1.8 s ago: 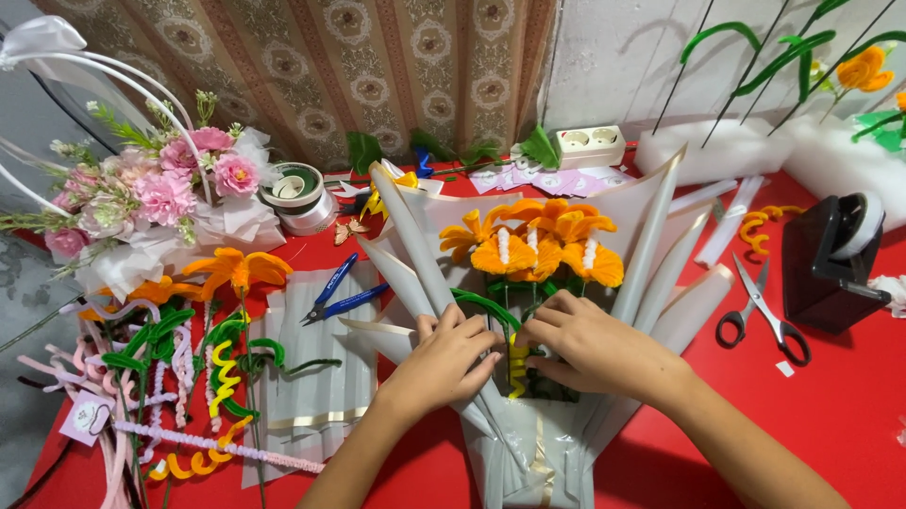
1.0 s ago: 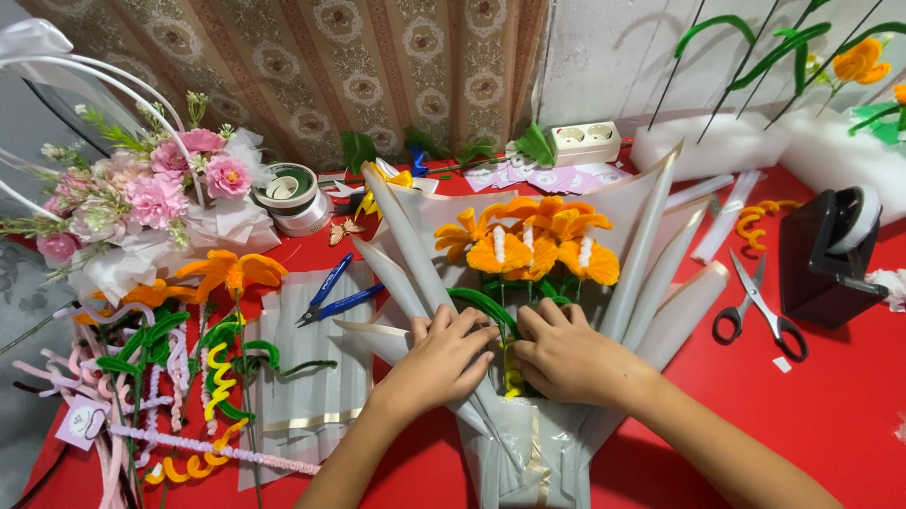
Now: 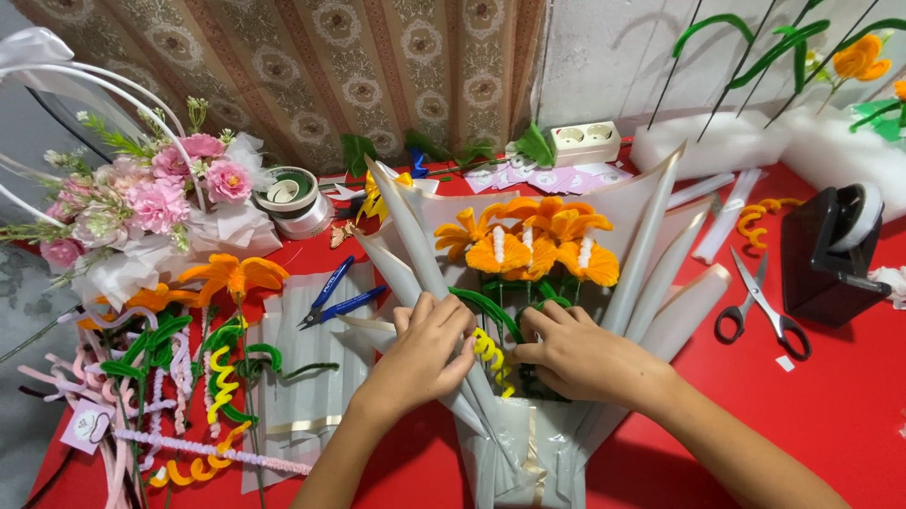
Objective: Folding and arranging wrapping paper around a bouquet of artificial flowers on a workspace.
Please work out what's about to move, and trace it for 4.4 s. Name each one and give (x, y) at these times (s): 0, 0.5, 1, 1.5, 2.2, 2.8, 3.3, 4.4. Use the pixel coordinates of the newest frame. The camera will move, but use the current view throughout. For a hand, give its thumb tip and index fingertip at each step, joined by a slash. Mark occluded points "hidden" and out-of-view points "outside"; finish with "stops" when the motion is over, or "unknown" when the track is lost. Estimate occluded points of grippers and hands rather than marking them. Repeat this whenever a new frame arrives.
left hand: (473, 343)/(467, 343) (474, 343)/(470, 341) (490, 355)/(497, 347) (482, 346)/(479, 345) (483, 351)/(479, 351) (481, 350)/(479, 346) (481, 351)/(479, 348) (474, 339)/(474, 336)
right hand: (539, 364)/(528, 362) (537, 371)/(524, 369) (524, 373)/(520, 358) (527, 365)/(525, 359) (527, 363)/(528, 358) (517, 358)/(519, 354) (508, 357)/(516, 353) (528, 370)/(521, 367)

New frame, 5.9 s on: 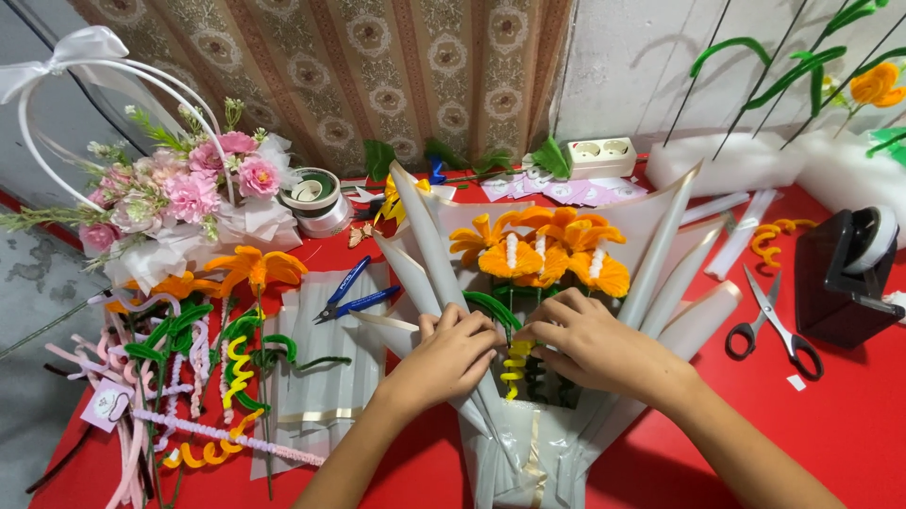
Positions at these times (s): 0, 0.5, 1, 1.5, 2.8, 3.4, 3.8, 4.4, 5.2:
left hand: (495, 353)/(492, 353) (494, 353)/(489, 352) (494, 354)/(494, 347) (491, 353)/(499, 332) (493, 352)/(490, 342) (499, 350)/(509, 336) (490, 347)/(502, 332) (492, 354)/(493, 352) (495, 360)/(493, 354)
right hand: (536, 353)/(533, 342) (522, 353)/(526, 343) (523, 355)/(523, 340) (519, 390)/(522, 357) (519, 380)/(520, 348) (535, 372)/(540, 358) (536, 363)/(531, 347) (535, 368)/(539, 352) (528, 377)/(515, 341)

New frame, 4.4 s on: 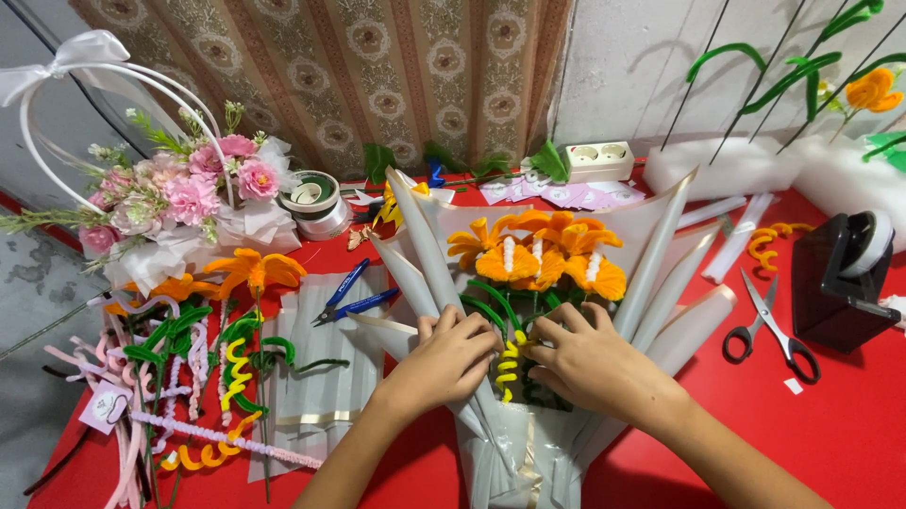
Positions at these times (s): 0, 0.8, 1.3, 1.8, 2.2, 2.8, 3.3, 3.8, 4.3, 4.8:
left hand: (490, 356)/(492, 354) (494, 362)/(492, 356) (490, 360)/(491, 356) (490, 360)/(492, 353) (491, 361)/(492, 354) (490, 358)/(491, 344) (491, 359)/(491, 341) (478, 343)/(485, 334) (492, 345)/(504, 324) (480, 342)/(488, 324)
right hand: (534, 370)/(537, 354) (527, 379)/(514, 342) (537, 365)/(539, 344) (524, 377)/(526, 356) (530, 364)/(526, 342) (519, 375)/(522, 353) (523, 375)/(531, 361) (520, 385)/(521, 361) (527, 366)/(517, 341) (527, 359)/(519, 331)

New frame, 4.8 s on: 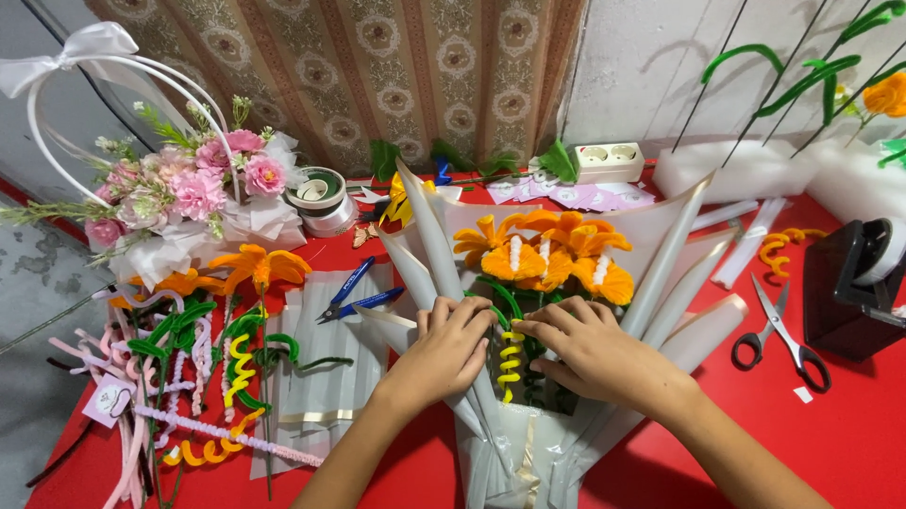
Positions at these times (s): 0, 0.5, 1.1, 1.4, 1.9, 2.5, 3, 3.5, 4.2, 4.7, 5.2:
left hand: (485, 344)/(493, 326) (485, 347)/(490, 337) (479, 355)/(491, 348) (479, 355)/(491, 348) (478, 355)/(493, 345) (479, 354)/(514, 328) (480, 351)/(507, 326) (483, 349)/(502, 320) stops
right hand: (533, 362)/(525, 333) (526, 361)/(523, 335) (537, 354)/(539, 337) (529, 365)/(531, 345) (525, 382)/(522, 339) (526, 379)/(532, 329) (527, 377)/(521, 333) (525, 367)/(530, 339) (523, 369)/(535, 342) (520, 369)/(529, 342) (517, 364)/(520, 327)

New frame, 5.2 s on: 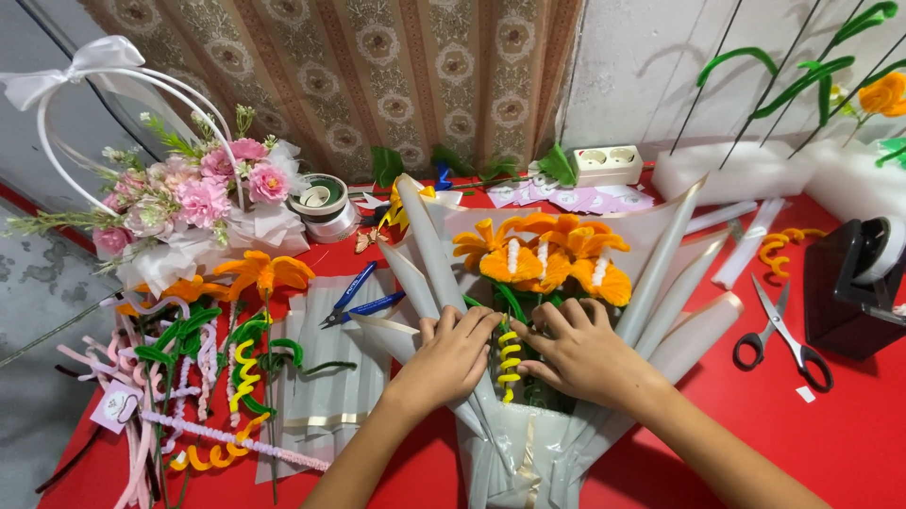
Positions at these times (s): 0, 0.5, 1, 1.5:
right hand: (520, 366)/(523, 329) (522, 370)/(529, 338) (523, 382)/(530, 353) (523, 385)/(528, 348)

